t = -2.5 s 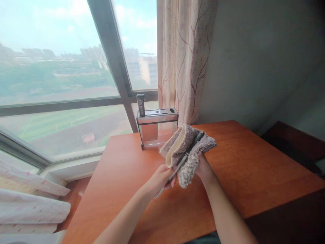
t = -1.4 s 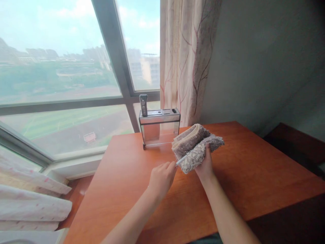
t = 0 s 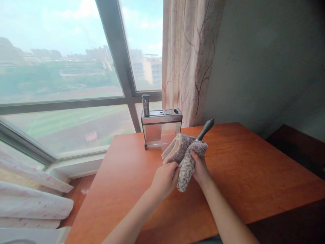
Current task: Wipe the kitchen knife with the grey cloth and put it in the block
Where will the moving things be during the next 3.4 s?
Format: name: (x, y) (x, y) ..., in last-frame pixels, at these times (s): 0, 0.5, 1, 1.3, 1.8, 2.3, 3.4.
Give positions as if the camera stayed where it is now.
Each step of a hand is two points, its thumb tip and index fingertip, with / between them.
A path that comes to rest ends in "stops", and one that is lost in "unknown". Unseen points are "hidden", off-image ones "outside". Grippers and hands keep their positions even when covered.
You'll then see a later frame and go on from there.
grey fluffy cloth: (185, 157) (186, 155) (191, 153) (194, 155) (192, 155) (180, 159) (182, 177)
honing steel with black handle: (197, 140) (202, 136) (205, 138) (206, 138) (205, 136) (189, 136) (177, 142)
left hand: (179, 170)/(179, 172) (177, 172)/(181, 172) (177, 179)/(180, 178) (183, 184)/(186, 183) (185, 180)/(185, 181) (173, 172)/(176, 173) (176, 126)/(176, 122)
right hand: (190, 151)/(190, 147) (193, 149)/(189, 145) (199, 146)/(197, 144) (204, 145)/(197, 140) (202, 145)/(196, 142) (180, 155)/(181, 153) (182, 166)/(178, 158)

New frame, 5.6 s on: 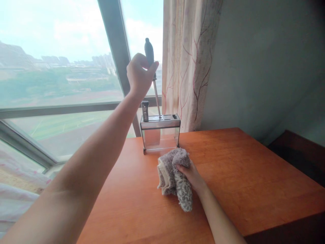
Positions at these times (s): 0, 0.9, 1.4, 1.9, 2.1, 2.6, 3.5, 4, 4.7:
grey fluffy cloth: (175, 176) (176, 176) (175, 177) (175, 177) (175, 177) (175, 177) (175, 177) (181, 170) (175, 168)
honing steel with black handle: hidden (160, 88) (161, 106) (161, 118) stops
right hand: (176, 165)/(174, 161) (176, 165)/(175, 161) (176, 165)/(175, 161) (176, 165)/(174, 161) (176, 166)/(174, 162) (175, 166)/(174, 162) (177, 164)/(175, 161) (191, 154)/(178, 154) (184, 154)/(180, 152)

